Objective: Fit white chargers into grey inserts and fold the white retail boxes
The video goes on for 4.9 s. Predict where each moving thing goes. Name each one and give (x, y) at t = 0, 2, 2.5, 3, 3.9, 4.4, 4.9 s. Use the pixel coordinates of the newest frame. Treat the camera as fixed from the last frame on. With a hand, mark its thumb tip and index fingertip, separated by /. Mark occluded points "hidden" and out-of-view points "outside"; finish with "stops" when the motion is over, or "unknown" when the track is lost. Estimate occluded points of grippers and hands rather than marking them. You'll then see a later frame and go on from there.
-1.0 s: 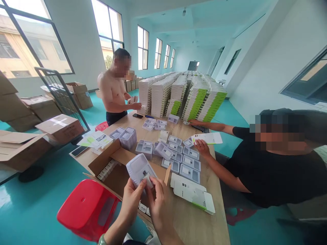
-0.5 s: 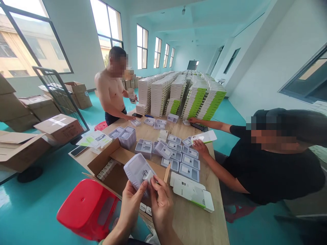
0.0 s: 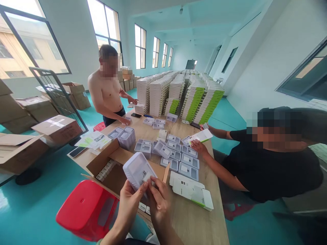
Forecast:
grey plastic insert tray: (139, 171) (144, 144) stops
white and green retail box: hidden (103, 134) (102, 138) (96, 122) (146, 162) (145, 166) (149, 169)
right hand: (149, 189)/(145, 180) (144, 139)/(146, 141) unknown

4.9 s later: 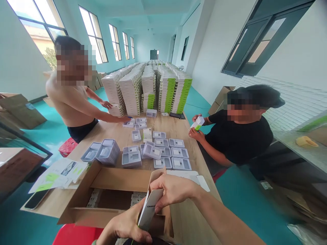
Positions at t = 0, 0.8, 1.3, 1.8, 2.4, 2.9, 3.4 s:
white and green retail box: (150, 206) (151, 193) (149, 200) (150, 208) (152, 219) (158, 221) (161, 217)
left hand: (149, 243)/(160, 209) (153, 192)/(154, 194) (141, 191)/(139, 185) (141, 193)/(141, 191) (134, 216)/(138, 201) outside/(142, 225) (148, 244)/(152, 221)
right hand: (152, 208)/(155, 208) (157, 177)/(153, 178) (157, 195)/(159, 187) (166, 185)/(158, 193) (158, 198)/(143, 191) (163, 207)/(148, 210) (179, 224)/(151, 211)

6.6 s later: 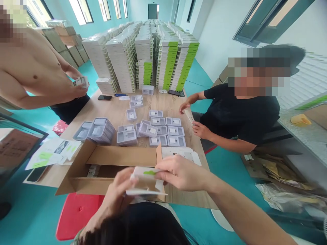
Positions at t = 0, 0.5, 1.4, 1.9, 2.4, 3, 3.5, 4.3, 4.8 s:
white and green retail box: (147, 184) (138, 180) (140, 167) (139, 168) (139, 164) (146, 179) (148, 174) (147, 188) (145, 189)
left hand: (137, 184)/(135, 167) (140, 179)/(119, 163) (128, 190)/(140, 178) (128, 188)/(137, 181) (137, 185)/(147, 175) (145, 178)/(130, 158) (155, 182)/(131, 156) (131, 170)/(138, 165) (133, 164)/(135, 158)
right hand: (154, 175)/(164, 184) (148, 175)/(150, 187) (145, 171)/(142, 159) (146, 173)/(142, 163) (151, 171)/(145, 171) (155, 186)/(153, 188) (161, 162)/(155, 152) (155, 162)/(150, 173) (152, 158)/(147, 166)

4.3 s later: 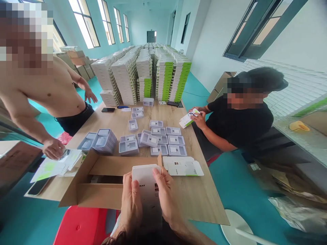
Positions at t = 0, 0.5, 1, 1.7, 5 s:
white and green retail box: (148, 194) (146, 195) (145, 199) (145, 197) (141, 181)
left hand: (133, 176)/(139, 172) (135, 170)/(136, 166) (138, 174)/(139, 173) (139, 173)/(140, 175) (133, 170)/(134, 176)
right hand: (155, 168)/(151, 179) (152, 165)/(148, 173) (151, 171)/(150, 167) (146, 174)/(147, 171) (154, 174)/(143, 171)

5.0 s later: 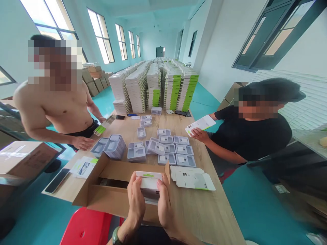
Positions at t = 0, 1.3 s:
white and green retail box: (150, 186) (125, 188)
left hand: (142, 174)/(143, 180) (118, 194)/(119, 178)
right hand: (162, 179)/(152, 176) (133, 204)/(133, 192)

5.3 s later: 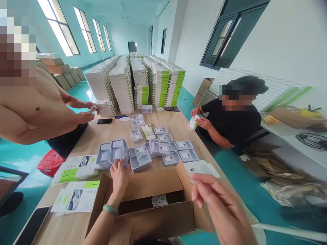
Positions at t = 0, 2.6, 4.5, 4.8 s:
open cardboard carton of chargers: (146, 203) (144, 215) (141, 192) (141, 192)
left hand: (126, 164)/(124, 159) (133, 193)/(137, 195) (127, 204)/(126, 207) (129, 191)/(130, 194)

